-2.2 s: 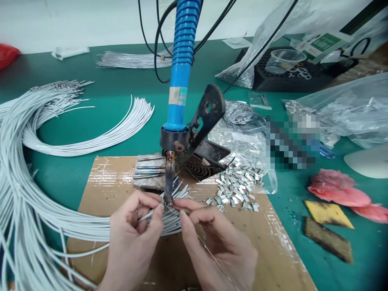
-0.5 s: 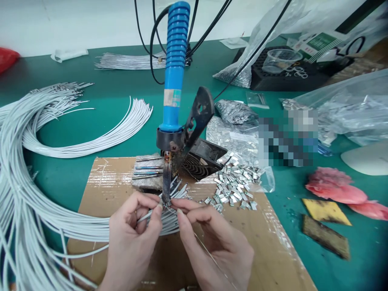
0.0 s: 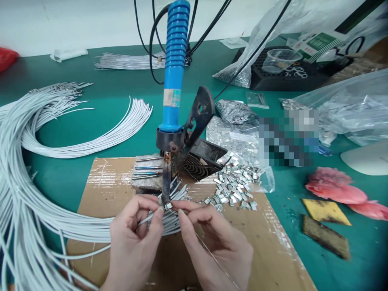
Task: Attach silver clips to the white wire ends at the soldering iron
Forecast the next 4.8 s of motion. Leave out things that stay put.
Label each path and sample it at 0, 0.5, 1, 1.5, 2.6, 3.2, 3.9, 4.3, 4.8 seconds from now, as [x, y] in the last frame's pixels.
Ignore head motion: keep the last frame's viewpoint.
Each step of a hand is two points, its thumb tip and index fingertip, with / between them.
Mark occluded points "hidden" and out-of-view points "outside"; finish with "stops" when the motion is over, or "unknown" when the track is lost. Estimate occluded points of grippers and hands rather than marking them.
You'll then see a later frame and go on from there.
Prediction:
right hand: [181, 213]/[182, 230] [180, 214]/[182, 232] [179, 213]/[180, 229] [178, 214]/[178, 230] [177, 214]/[178, 228] stops

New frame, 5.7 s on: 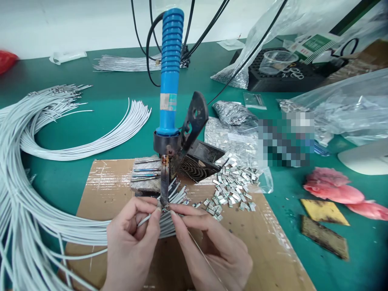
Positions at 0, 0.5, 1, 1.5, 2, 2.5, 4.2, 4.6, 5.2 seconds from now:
thin solder wire: [201, 253] [201, 252] [200, 253] [200, 252] [200, 252] [201, 259] hidden [305, 273] [296, 262]
white wire: [143, 221] [142, 222] [142, 222] [142, 222] [142, 222] [140, 230] outside outside outside
small silver clip: [164, 209] [164, 210] [164, 210] [164, 209] [164, 210] [163, 212] outside outside outside
left hand: [156, 208]/[158, 215] [156, 210]/[158, 218] [155, 210]/[157, 218] [156, 209]/[158, 217] [156, 208]/[158, 216] [157, 212]/[157, 221] outside [114, 258]/[117, 246] [97, 245]/[105, 236]
right hand: [176, 217]/[174, 226] [176, 217]/[174, 225] [175, 218]/[173, 226] [175, 218]/[172, 223] [175, 219]/[172, 226] [176, 224]/[173, 234] [230, 229]/[207, 223] [340, 269]/[263, 236] [313, 245]/[263, 239]

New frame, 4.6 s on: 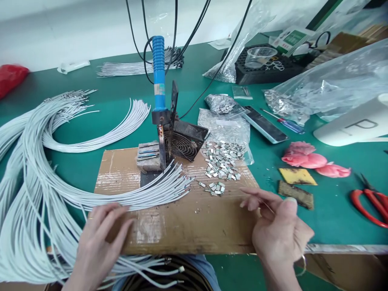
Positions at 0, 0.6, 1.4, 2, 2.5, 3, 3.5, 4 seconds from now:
thin solder wire: [270, 209] [266, 205] [258, 203] [203, 235] [196, 230] [201, 236] [207, 244] [214, 247]
white wire: hidden hidden [164, 218] [157, 228] [154, 245] [157, 238] [159, 244] [159, 243]
left hand: [128, 220]/[129, 210] [114, 209]/[120, 203] [149, 220]/[159, 221] [166, 219]/[164, 230] [170, 236]/[166, 252] [169, 228]/[164, 245] [176, 234]/[171, 248] [170, 238]/[173, 251]
right hand: [289, 198]/[243, 192] [275, 189]/[244, 196] [270, 189]/[241, 197] [174, 223]/[170, 219] [172, 229]/[181, 240] [173, 230]/[166, 229] [184, 231]/[172, 236] [185, 234]/[178, 229]

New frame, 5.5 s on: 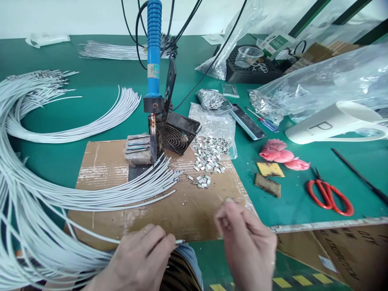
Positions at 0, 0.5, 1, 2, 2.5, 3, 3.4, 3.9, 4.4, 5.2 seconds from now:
thin solder wire: hidden [202, 225] [190, 231] [197, 233] [201, 226] [195, 210] [190, 226] [201, 221] [186, 220] [192, 214]
white wire: [167, 242] [148, 223] [147, 229] [145, 237] [147, 233] [151, 217] [152, 216] [149, 218] [150, 219] [146, 214]
left hand: [162, 240]/[177, 244] [153, 209]/[154, 227] [155, 218]/[154, 236] [162, 228]/[152, 244] [160, 225]/[158, 243] [160, 209]/[162, 227] [168, 203]/[160, 213] [167, 206]/[156, 216] [172, 205]/[159, 215] [164, 200]/[153, 211]
right hand: [224, 203]/[217, 227] [178, 211]/[172, 208] [162, 221]/[155, 218] [164, 231]/[166, 248] [169, 228]/[168, 239] [165, 206]/[167, 218] [166, 214]/[162, 215] [179, 203]/[169, 221] [171, 205]/[172, 223] [166, 206]/[162, 209]

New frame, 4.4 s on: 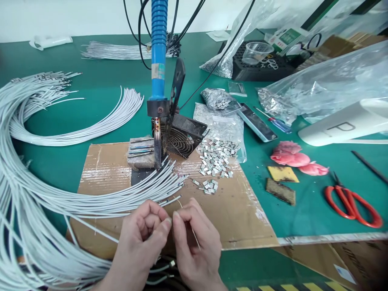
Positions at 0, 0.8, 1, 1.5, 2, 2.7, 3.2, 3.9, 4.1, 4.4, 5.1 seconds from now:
thin solder wire: [193, 231] [200, 226] [201, 225] [204, 227] [202, 229] [200, 230] [200, 234] [230, 211] [234, 215] [212, 215] [207, 213]
white wire: [155, 230] [150, 224] [150, 225] [151, 227] [150, 225] [149, 224] [148, 224] [144, 222] [146, 219] [148, 217] [149, 213]
small silver clip: hidden hidden hidden hidden hidden hidden hidden [196, 182] [199, 188] [175, 202] [168, 202]
left hand: [178, 216]/[164, 226] [169, 209]/[157, 220] [169, 214]/[157, 221] [169, 216]/[159, 223] [168, 214]/[157, 221] [169, 214]/[156, 222] [171, 210]/[157, 221] [165, 206]/[156, 215] [169, 206]/[159, 213] [170, 207]/[161, 212] [169, 207]/[162, 209]
right hand: [177, 214]/[178, 234] [171, 215]/[167, 219] [170, 216]/[166, 219] [170, 220]/[167, 222] [171, 217]/[166, 220] [172, 220]/[165, 218] [173, 220]/[167, 214] [195, 180]/[197, 187] [199, 187]/[200, 188] [176, 199]/[173, 203] [170, 200]/[166, 198]

